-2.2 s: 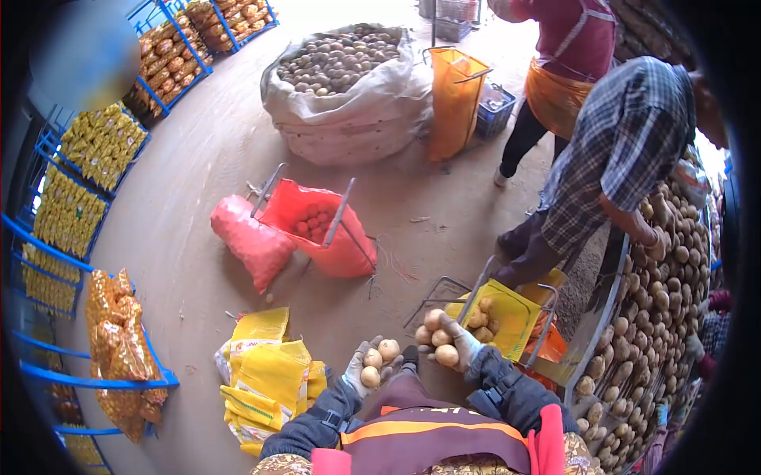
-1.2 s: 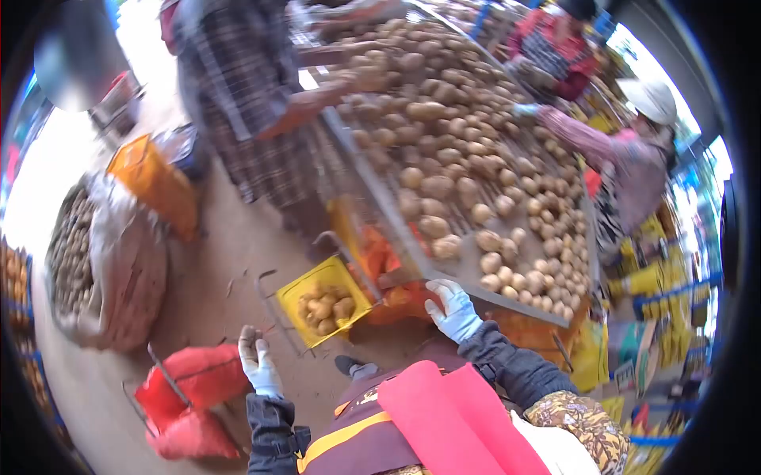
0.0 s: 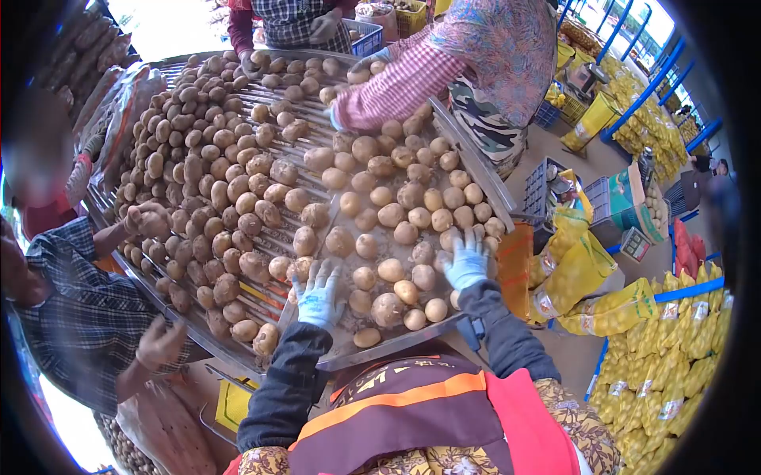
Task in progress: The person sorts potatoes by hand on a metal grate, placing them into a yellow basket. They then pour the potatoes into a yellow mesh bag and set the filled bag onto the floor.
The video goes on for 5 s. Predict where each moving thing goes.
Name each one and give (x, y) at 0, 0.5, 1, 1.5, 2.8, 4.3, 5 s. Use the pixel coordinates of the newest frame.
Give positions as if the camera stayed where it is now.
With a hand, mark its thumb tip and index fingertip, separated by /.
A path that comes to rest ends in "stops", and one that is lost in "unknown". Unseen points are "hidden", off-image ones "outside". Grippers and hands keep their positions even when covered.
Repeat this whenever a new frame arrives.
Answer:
large pinkish potato: (388, 310) (359, 308) (328, 304) (343, 304) (321, 326) hidden hidden
left hand: (345, 299)/(338, 267) (340, 277)/(340, 255) (301, 290)/(333, 286) (310, 296)/(330, 284) (295, 316)/(314, 304) (370, 291)/(382, 257) (384, 207)/(378, 178)
right hand: (442, 252)/(453, 235) (388, 317)/(374, 295) (351, 292)/(357, 289) (362, 272)/(337, 280) (305, 328)/(297, 310) (418, 241)/(415, 221) (452, 201)/(452, 191)

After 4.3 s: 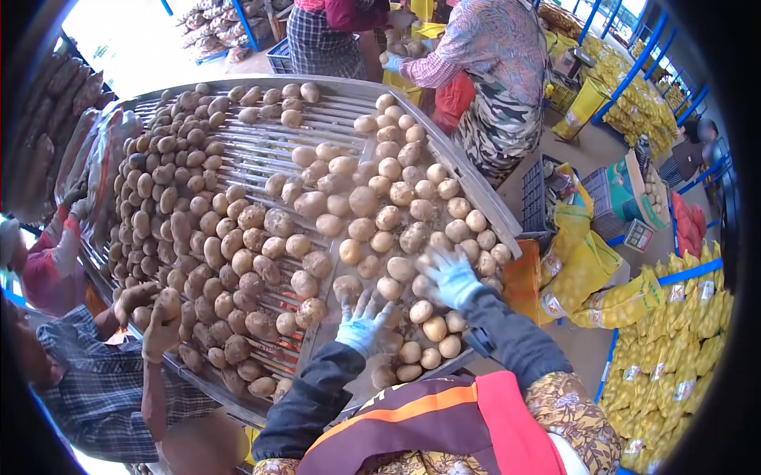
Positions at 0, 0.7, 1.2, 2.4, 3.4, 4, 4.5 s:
large muddy potato: hidden hidden hidden hidden (335, 350) (328, 385) (323, 395)
left hand: (380, 341)/(389, 308) (385, 261)/(375, 231) (399, 313)/(402, 274) (344, 336)/(332, 306) (325, 351)/(326, 331) (308, 390)/(321, 368) (302, 389)/(321, 380)
right hand: (423, 288)/(418, 267) (456, 243)/(455, 233) (416, 268)/(410, 234) (351, 307)/(349, 296) (376, 324)/(372, 307) (321, 396)/(318, 366) (316, 386)/(312, 373)

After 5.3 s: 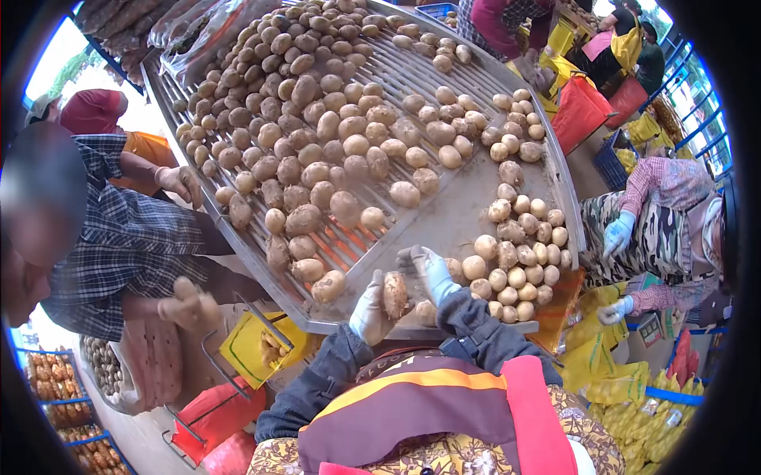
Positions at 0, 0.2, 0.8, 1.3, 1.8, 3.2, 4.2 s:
large muddy potato: (395, 294) (388, 290) (393, 303) (382, 291) (264, 351) hidden hidden
left hand: (374, 271)/(398, 277) (371, 275)/(395, 275) (376, 282)/(397, 283) (361, 275)/(381, 271) (245, 332)/(260, 328) (258, 370)/(279, 372) (269, 370)/(277, 368)
right hand: (411, 243)/(398, 251) (388, 273)/(384, 260) (401, 268)/(392, 267) (391, 296)/(388, 272) (400, 289)/(388, 275) (164, 367)/(165, 352) (214, 289)/(226, 303)

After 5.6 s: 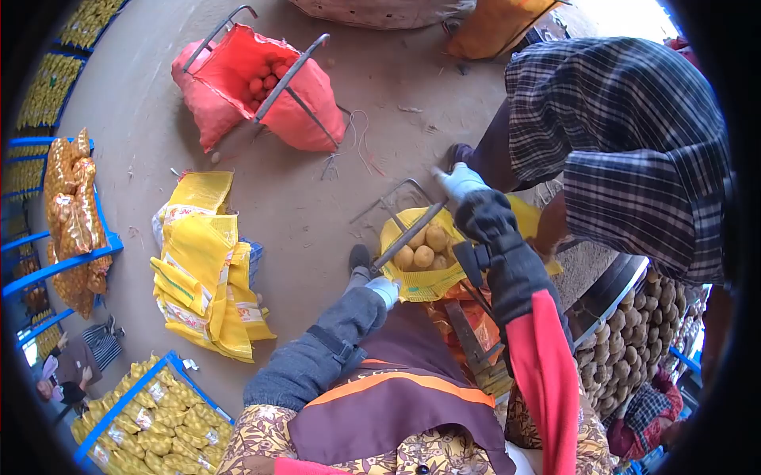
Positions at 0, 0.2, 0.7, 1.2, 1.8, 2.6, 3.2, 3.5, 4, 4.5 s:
yellow mesh bag of potatoes: (424, 253) (420, 259) (419, 258) (416, 258) (389, 286) (340, 322) (343, 315) (340, 329) (303, 384) (268, 439)
left hand: (398, 282)/(389, 290) (400, 291)/(391, 296) (398, 303)/(392, 305) (392, 314)/(388, 316) (349, 336)/(354, 345) (299, 364)/(299, 364) (299, 368)/(297, 365) (305, 378)/(304, 378) (283, 424)/(280, 425) (253, 472)/outside
right hand: (438, 176)/(453, 175) (436, 200)/(440, 195) (425, 154)/(431, 147) (450, 242)/(474, 215) (440, 277)/(433, 281) (381, 320)/(381, 320) (376, 312)/(373, 316) (365, 341)/(362, 344) (287, 416)/(287, 419) (264, 462)/(266, 466)

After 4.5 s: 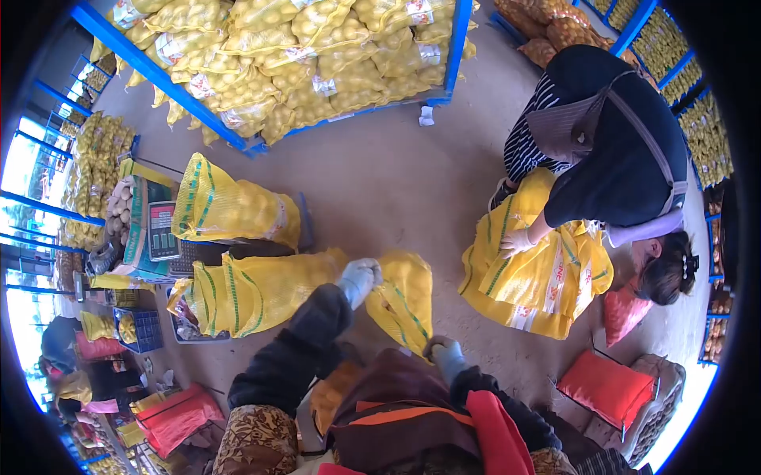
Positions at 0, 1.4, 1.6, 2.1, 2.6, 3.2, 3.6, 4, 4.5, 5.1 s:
yellow mesh bag of potatoes: (401, 298) (352, 262) (351, 260) (379, 265) (419, 290) (419, 290) (419, 290) (419, 290) hidden hidden
left hand: (373, 271)/(376, 276) (334, 263)/(299, 264) (319, 263)/(287, 250) (380, 277)/(354, 251) (474, 289)/(475, 260) (490, 280)/(502, 261) (486, 325)/(498, 307) (499, 314)/(510, 297) (499, 294)/(506, 277) (516, 355)/(521, 340)
right hand: (433, 349)/(423, 351) (395, 295)/(391, 291) (431, 311)/(428, 308) outside unknown

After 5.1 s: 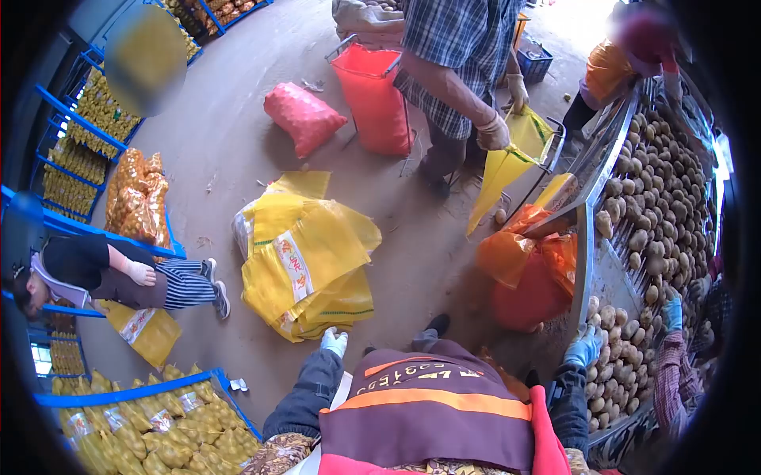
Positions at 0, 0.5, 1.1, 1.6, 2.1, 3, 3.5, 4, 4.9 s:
left hand: (347, 332)/(335, 327) (469, 268)/(464, 252) (616, 253)/(634, 238) (655, 162)/(661, 150) (679, 164)/(676, 165) (680, 205)/(681, 203) (653, 250)/(665, 250) (619, 267)/(638, 270) (615, 260)/(636, 261)
right hand: (585, 328)/(593, 325) (586, 328)/(597, 324) (598, 329)/(612, 326) (663, 268)/(673, 263) (695, 211)/(698, 220) (682, 213)/(683, 220) (663, 274)/(668, 277) (626, 312)/(634, 310) (651, 273)/(658, 277)

